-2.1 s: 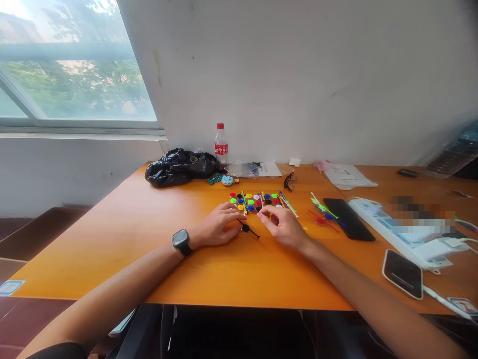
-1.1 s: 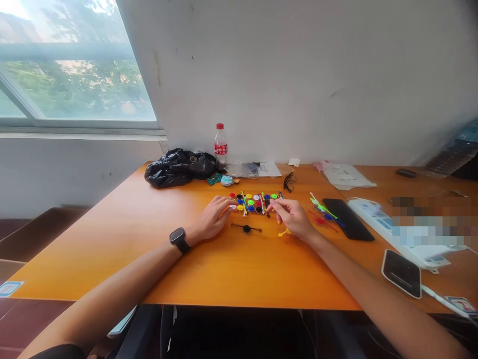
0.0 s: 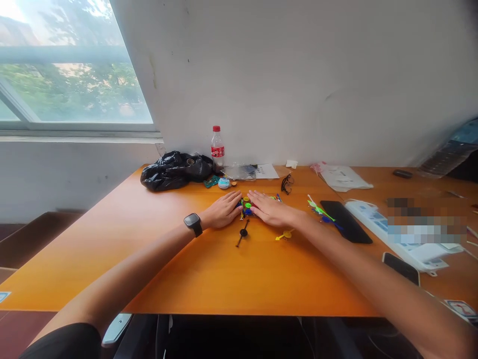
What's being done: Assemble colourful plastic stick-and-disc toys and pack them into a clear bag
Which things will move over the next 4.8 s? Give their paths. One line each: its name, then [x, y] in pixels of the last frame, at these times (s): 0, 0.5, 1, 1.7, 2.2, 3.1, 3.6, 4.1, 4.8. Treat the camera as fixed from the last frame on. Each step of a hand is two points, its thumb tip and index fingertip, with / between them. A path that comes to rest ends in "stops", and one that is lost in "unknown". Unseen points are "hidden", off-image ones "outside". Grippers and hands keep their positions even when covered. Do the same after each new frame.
left hand: [242, 208]/[243, 196] [238, 203]/[241, 192] [236, 200]/[238, 189] [249, 207]/[258, 203] [249, 206]/[254, 202] [240, 192]/[243, 188] [243, 198]/[243, 189] [250, 205]/[252, 192] [245, 199]/[248, 189]
right hand: [249, 209]/[245, 196] [243, 207]/[239, 194] [259, 196]/[258, 183] [258, 206]/[257, 193] [252, 199]/[252, 188] [279, 207]/[280, 206] [270, 195]/[268, 198] [253, 199]/[253, 190] [271, 209]/[271, 209]

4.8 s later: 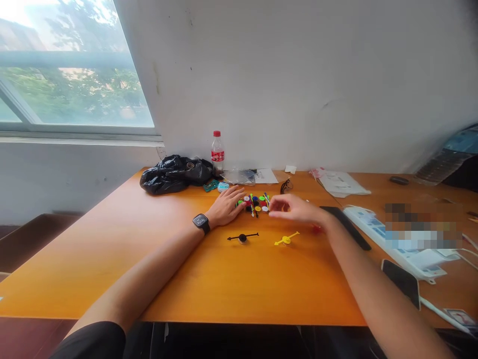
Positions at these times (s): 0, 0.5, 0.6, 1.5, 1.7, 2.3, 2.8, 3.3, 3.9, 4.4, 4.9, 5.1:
yellow stick-and-disc toy: [286, 239] [264, 258] [250, 256] [288, 235] [303, 228] [300, 215] [298, 217] [294, 220] stops
clear plastic bag: [233, 177] [233, 177] [233, 177] [233, 177] [233, 177] [233, 177] [233, 177] [235, 174] [241, 232] [235, 230] [238, 236] [238, 234]
left hand: [245, 204]/[248, 194] [238, 193]/[242, 192] [238, 193]/[242, 192] [238, 194]/[241, 195] [238, 194]/[241, 195] [238, 194]/[240, 192] [236, 187]/[236, 188] [237, 165]/[239, 156] [225, 206]/[222, 200] [226, 213]/[225, 198] [239, 252]/[244, 211] [240, 252]/[244, 212]
right hand: [270, 214]/[270, 214] [270, 267]/[264, 255] [258, 262]/[253, 254] [281, 229]/[287, 227] [293, 221]/[301, 206] [295, 210]/[296, 206] [288, 213]/[295, 203] [303, 203]/[304, 194] [251, 229]/[247, 219] [257, 220]/[255, 215] [251, 236]/[249, 217] [256, 230]/[254, 218]

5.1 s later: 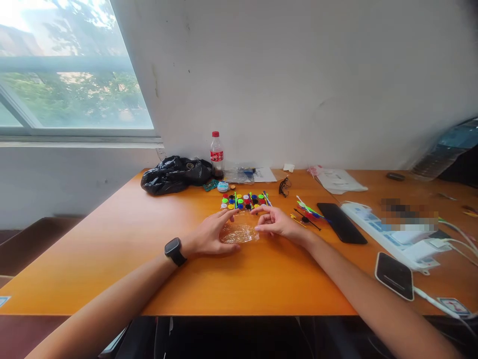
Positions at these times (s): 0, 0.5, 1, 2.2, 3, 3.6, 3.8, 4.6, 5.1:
black stick-and-disc toy: [305, 219] [305, 219] [305, 219] [305, 219] [305, 219] [306, 220] [307, 220] [277, 213] [256, 231]
yellow stick-and-disc toy: [292, 216] [291, 216] [272, 212] [240, 238] [235, 242] hidden hidden hidden hidden
left hand: [240, 249]/[243, 210] [245, 258]/[248, 217] [244, 255]/[247, 213] [244, 255]/[249, 213] [244, 253]/[249, 214] [246, 255]/[249, 215] [246, 255]/[249, 215] [246, 254]/[248, 215] [248, 260]/[253, 220]
right hand: [256, 227]/[253, 216] [291, 216]/[298, 216] [271, 213]/[275, 213] [250, 234]/[248, 235] [252, 223]/[246, 239] [265, 215]/[265, 222] [300, 216]/[308, 218] [277, 219]/[275, 217] [248, 237]/[249, 237]

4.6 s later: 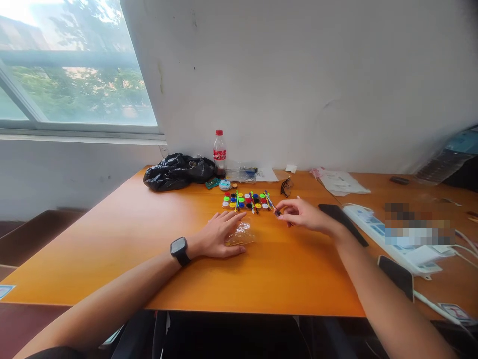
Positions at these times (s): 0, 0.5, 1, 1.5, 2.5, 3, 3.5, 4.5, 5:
black stick-and-disc toy: [278, 212] [257, 230] [244, 234] [242, 233] [232, 243] stops
red stick-and-disc toy: [310, 216] [310, 216] [310, 216] [310, 216] [310, 216] hidden hidden hidden [251, 229]
right hand: [278, 219]/[276, 216] [249, 235]/[250, 236] [249, 231]/[247, 231] [254, 227]/[252, 228] [247, 239]/[245, 241] [291, 207]/[290, 209] [308, 214]/[314, 214] [268, 227]/[271, 232] [250, 232]/[247, 232]

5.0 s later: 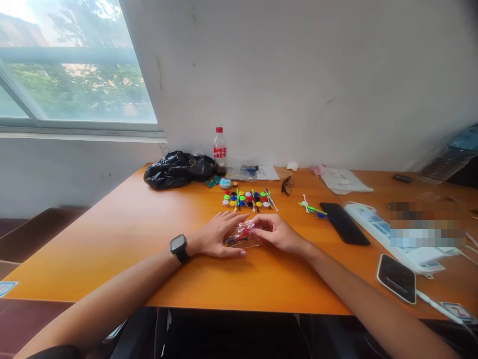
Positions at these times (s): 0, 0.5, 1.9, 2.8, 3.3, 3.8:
right hand: [250, 230]/[248, 230] [255, 222]/[253, 222] [245, 236]/[242, 240] [276, 206]/[274, 208] [301, 206]/[307, 206] [305, 202]/[304, 204]

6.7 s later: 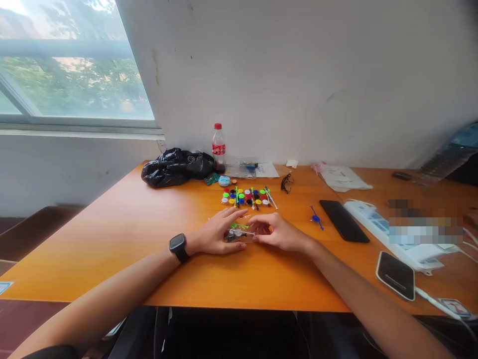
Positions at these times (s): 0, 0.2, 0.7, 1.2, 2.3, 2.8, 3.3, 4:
blue stick-and-disc toy: [315, 218] [315, 218] [315, 218] hidden [251, 225] [246, 222] [234, 235] [232, 237]
right hand: [251, 238]/[246, 229] [247, 233]/[245, 231] [245, 230]/[245, 227] [274, 201]/[273, 203] [257, 216]/[261, 215] [253, 215]/[258, 214] [242, 232]/[248, 230] [241, 239]/[237, 236]

